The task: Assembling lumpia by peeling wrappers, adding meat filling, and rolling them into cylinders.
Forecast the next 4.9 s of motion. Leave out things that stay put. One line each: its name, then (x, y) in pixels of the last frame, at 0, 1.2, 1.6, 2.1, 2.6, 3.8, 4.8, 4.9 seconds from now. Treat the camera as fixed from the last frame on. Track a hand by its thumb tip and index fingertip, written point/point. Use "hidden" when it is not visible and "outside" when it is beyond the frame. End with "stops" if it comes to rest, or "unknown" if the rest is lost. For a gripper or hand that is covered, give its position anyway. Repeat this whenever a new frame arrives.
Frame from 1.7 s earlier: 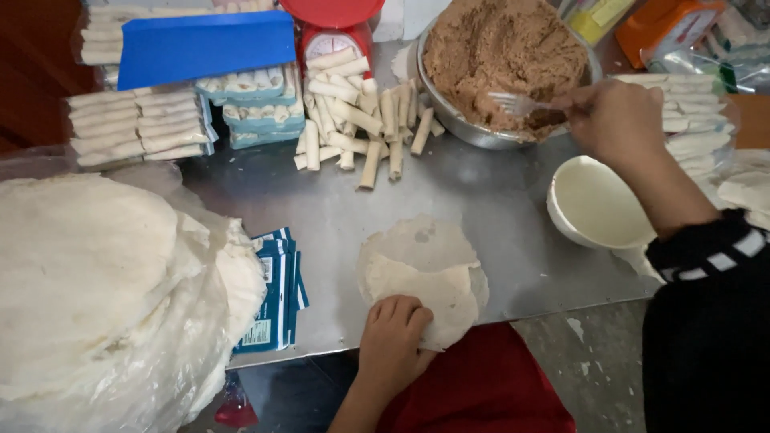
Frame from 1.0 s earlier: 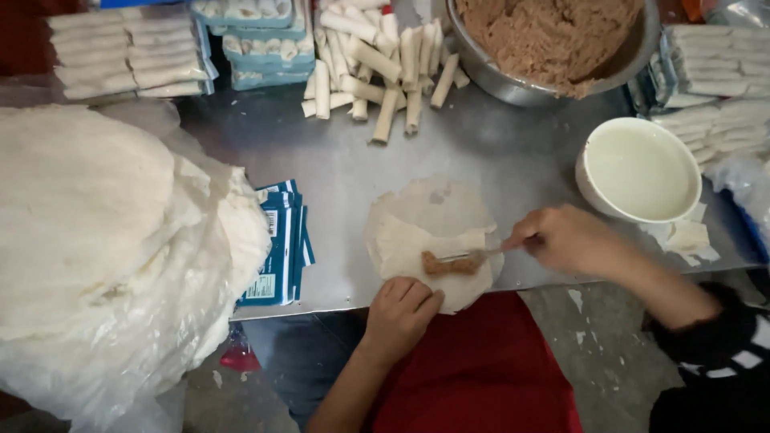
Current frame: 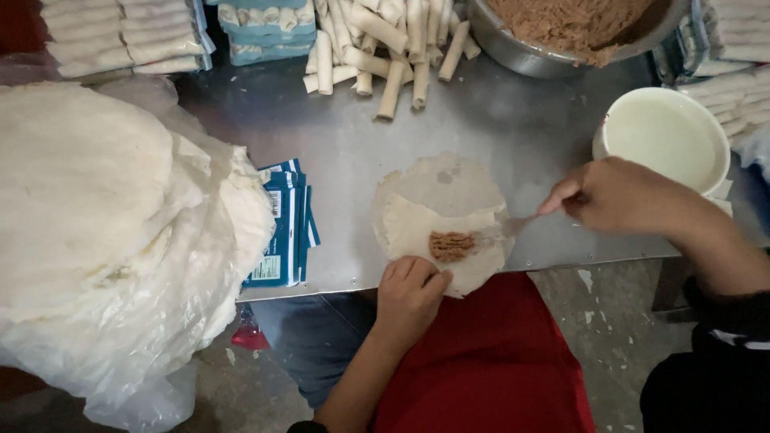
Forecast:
metal fork: (505, 229) (630, 54) stops
left hand: (434, 267)/(445, 279) (450, 248)/(449, 247) (451, 272)/(452, 272) (420, 274)/(422, 261) (424, 272)/(423, 260) (431, 279)/(447, 268) (441, 284)/(451, 261) (435, 283)/(447, 261)
right hand: (562, 209)/(530, 218) (470, 253)/(468, 251) (472, 275)/(469, 278) (502, 269)/(490, 263) (467, 275)/(474, 262) (583, 200)/(606, 161) (449, 231)/(433, 199) (463, 212)/(454, 184)

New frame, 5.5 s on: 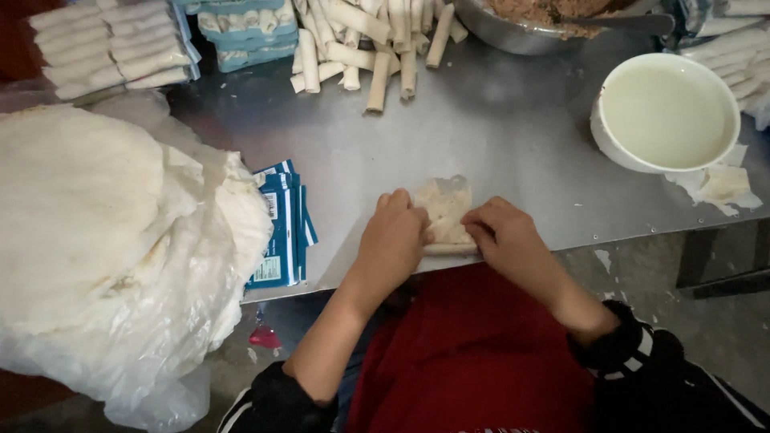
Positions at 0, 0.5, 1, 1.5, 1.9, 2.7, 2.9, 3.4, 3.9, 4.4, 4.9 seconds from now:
lumpia wrapper: (446, 219) (447, 215) (446, 213) (447, 207) (443, 205) (456, 176) (446, 183) (428, 187) (314, 9) stops
lumpia wrapper: hidden hidden hidden hidden hidden hidden hidden hidden hidden (150, 235) (439, 257)
left hand: (429, 236)/(422, 231) (427, 233)/(434, 230) (431, 210)/(438, 211) (422, 219)/(432, 214) (420, 188)/(424, 198) (434, 188)/(441, 160) (437, 178)/(444, 172) (387, 198)/(390, 205) (264, 172)/(245, 158) (78, 173)/(84, 158) (440, 181)/(422, 177)
right hand: (466, 230)/(462, 228) (456, 242)/(451, 238) (460, 203)/(461, 210) (452, 220)/(446, 218) (452, 200)/(451, 200) (473, 161)/(464, 165) (462, 195)/(448, 175) (428, 165)/(437, 164) (416, 187)/(407, 166) (415, 203)/(408, 198) (462, 214)/(461, 217)

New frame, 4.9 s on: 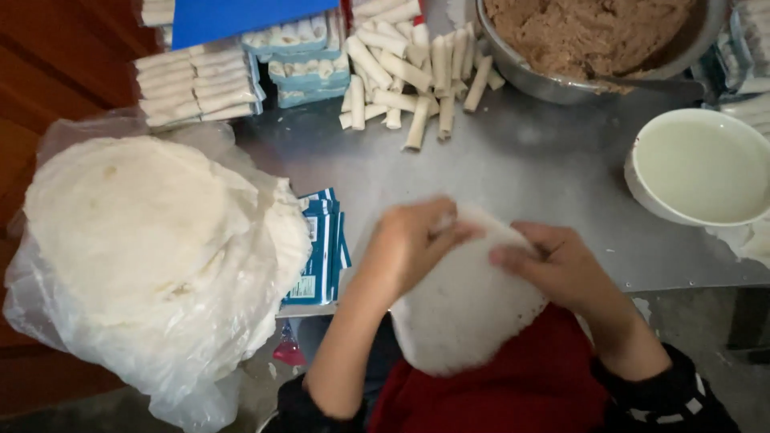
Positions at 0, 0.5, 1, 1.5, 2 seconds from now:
metal fork: (647, 83) (647, 83) (647, 83) (641, 65) (688, 38)
lumpia wrapper: (463, 292) (466, 238) (457, 249) (463, 251) (463, 251)
left hand: (469, 222)/(452, 216) (473, 275)/(450, 289) (465, 273)/(449, 294) (472, 275)/(450, 232) (472, 275)/(448, 232)
right hand: (488, 253)/(487, 256) (614, 186)/(643, 149) (473, 199)/(458, 181) (698, 81)/(683, 89) (735, 29)/(734, 5)

